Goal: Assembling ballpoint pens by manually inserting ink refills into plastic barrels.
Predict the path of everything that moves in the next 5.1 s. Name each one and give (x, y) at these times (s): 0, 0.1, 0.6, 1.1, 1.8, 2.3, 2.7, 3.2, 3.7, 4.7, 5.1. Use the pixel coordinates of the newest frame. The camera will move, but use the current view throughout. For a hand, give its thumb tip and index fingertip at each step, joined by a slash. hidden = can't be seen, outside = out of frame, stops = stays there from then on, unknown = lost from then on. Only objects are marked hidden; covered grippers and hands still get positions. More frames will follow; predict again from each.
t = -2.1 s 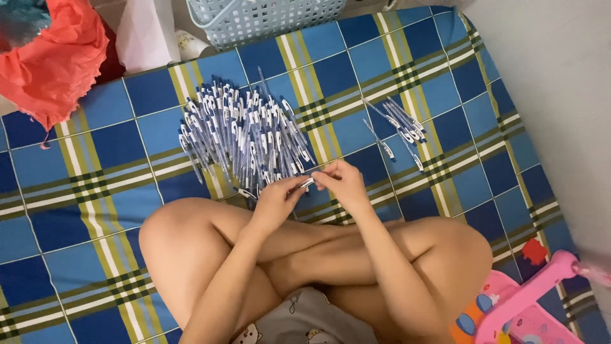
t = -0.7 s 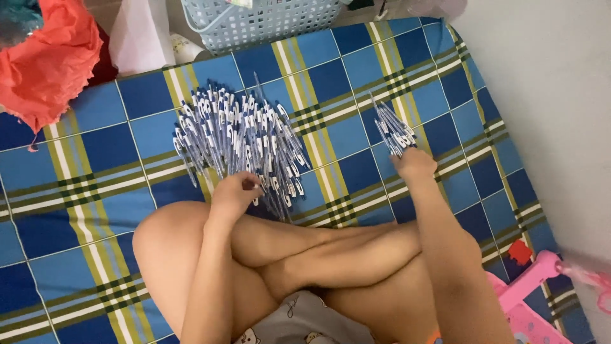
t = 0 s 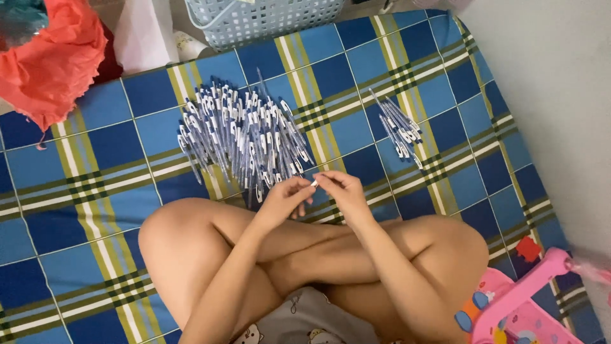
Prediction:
clear pen with white clip: (307, 188) (311, 187) (312, 187) (306, 178) (283, 168) (281, 180) (294, 180) (296, 183) (302, 186) (300, 188) (303, 191)
blue pen plunger: hidden (322, 177) (335, 170) hidden hidden hidden (346, 169) (345, 165) (333, 174) (322, 183) (318, 187)
left hand: (312, 187)/(314, 186) (314, 185)/(318, 193) (314, 187)/(321, 193) (302, 176)/(305, 173) (283, 175)/(282, 157) (281, 168)/(287, 156) (298, 188)/(297, 169) (299, 189)/(304, 176) (306, 194)/(309, 179) (302, 192)/(309, 183) (305, 197)/(310, 188)
right hand: (317, 176)/(314, 176) (322, 174)/(315, 171) (346, 158)/(338, 159) (320, 173)/(311, 172) (340, 162)/(336, 160) (336, 165)/(331, 161) (349, 160)/(346, 151) (337, 163)/(336, 153) (335, 167)/(330, 155) (326, 174)/(329, 191) (319, 182)/(321, 191)

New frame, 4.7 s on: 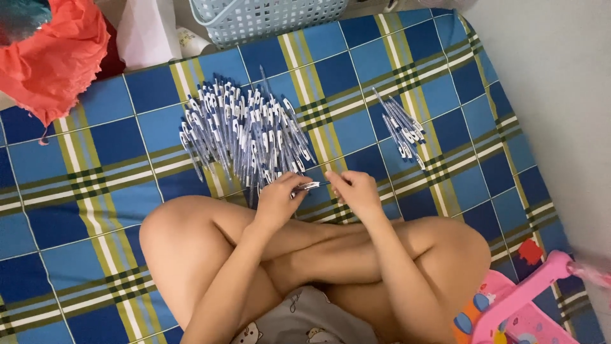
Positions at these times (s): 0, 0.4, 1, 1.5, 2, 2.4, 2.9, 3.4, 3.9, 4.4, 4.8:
clear pen with white clip: (305, 187) (307, 191) (366, 145) (392, 143) stops
clear pen with white clip: hidden hidden hidden (264, 163) (314, 178) (318, 184) (315, 183) (316, 177) (299, 164) (298, 182) (298, 180)
left hand: (305, 191)/(313, 182) (308, 197)/(313, 188) (280, 178)/(271, 174) (270, 174)/(265, 164) (304, 200)/(307, 189) (319, 193)/(323, 183) (316, 186)/(322, 178) (311, 176)/(316, 175) (289, 163)/(295, 164) (298, 178)/(297, 162) (302, 183)/(301, 172)
right hand: (330, 174)/(332, 190) (323, 181)/(324, 190) (379, 159)/(389, 168) (376, 157)/(388, 170) (328, 163)/(326, 160) (338, 171)/(336, 171) (348, 162)/(341, 161) (330, 170)/(322, 172) (334, 172)/(330, 169) (346, 161)/(342, 168) (352, 158)/(347, 167)

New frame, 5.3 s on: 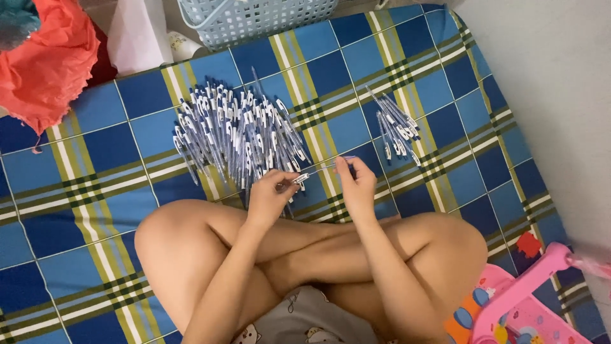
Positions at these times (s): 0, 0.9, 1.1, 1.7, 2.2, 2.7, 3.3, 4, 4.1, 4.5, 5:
clear pen with white clip: (293, 182) (299, 185) (297, 184) (297, 190) (340, 144) (399, 140) (393, 140) stops
blue pen plunger: (350, 168) (324, 171) (315, 172) hidden hidden hidden hidden hidden hidden hidden hidden
left hand: (297, 187)/(299, 176) (303, 192)/(305, 181) (303, 190)/(303, 179) (302, 196)/(304, 187) (284, 169)/(278, 149) (291, 180)/(288, 167) (290, 188)/(291, 180) (310, 181)/(315, 173) (309, 181)/(314, 171) (311, 181)/(315, 180) (295, 176)/(300, 175)
right hand: (340, 158)/(335, 170) (335, 161)/(324, 159) (322, 167)/(318, 164) (314, 181)/(312, 183) (348, 169)/(355, 169) (400, 164)/(405, 171) (306, 195)/(314, 196) (322, 169)/(319, 170) (319, 168)/(319, 170) (331, 158)/(329, 159) (316, 170)/(310, 172)

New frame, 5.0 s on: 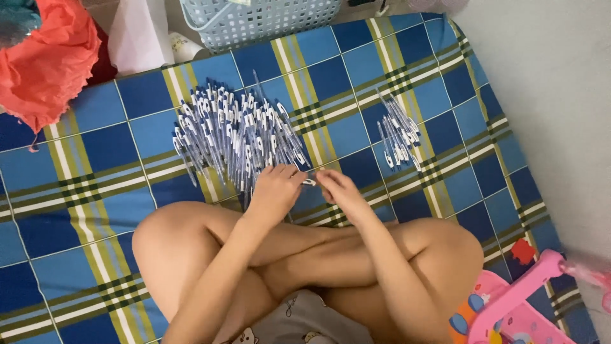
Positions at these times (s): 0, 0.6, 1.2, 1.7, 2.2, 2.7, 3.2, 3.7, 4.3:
clear pen with white clip: (303, 181) (290, 167) (290, 178) (296, 180) (294, 186) (299, 188) (304, 190) (301, 192) (343, 143)
thin ink refill: hidden (314, 169) (325, 164) (326, 167) (325, 170) hidden hidden hidden hidden
blue pen plunger: hidden hidden (350, 172) (349, 173) (347, 175) (337, 174) (319, 178) hidden hidden
left hand: (298, 181)/(303, 179) (287, 170)/(291, 163) (289, 174)/(295, 165) (303, 187)/(297, 169) (304, 192)/(302, 178) (306, 194)/(305, 181) (312, 195)/(311, 182) (303, 194)/(307, 187) (293, 180)/(290, 155)
right hand: (320, 175)/(313, 177) (333, 169)/(330, 165) (351, 154)/(344, 161) (356, 152)/(347, 160) (350, 153)/(342, 160) (336, 162)/(323, 159) (326, 167)/(315, 162) (318, 185)/(318, 189) (350, 166)/(355, 167)

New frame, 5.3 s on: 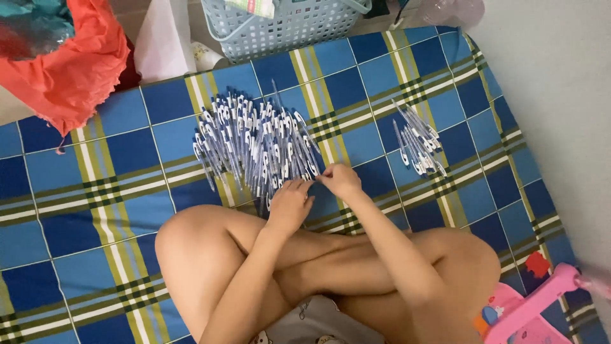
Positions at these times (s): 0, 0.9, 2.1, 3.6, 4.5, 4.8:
clear pen with white clip: (311, 166) (323, 189) (319, 178) (305, 188) (308, 191) (315, 195)
blue pen plunger: hidden hidden (342, 199) hidden (349, 186) (344, 189)
left hand: (312, 197)/(312, 182) (328, 197)/(326, 184) (310, 176)/(318, 179) (308, 194)/(305, 180) (315, 197)/(315, 184) (322, 202)/(321, 189)
right hand: (317, 179)/(321, 180) (335, 177)/(333, 177) (333, 179)/(329, 181) (362, 165)/(362, 163) (349, 174)/(333, 168) (346, 173)/(338, 166)

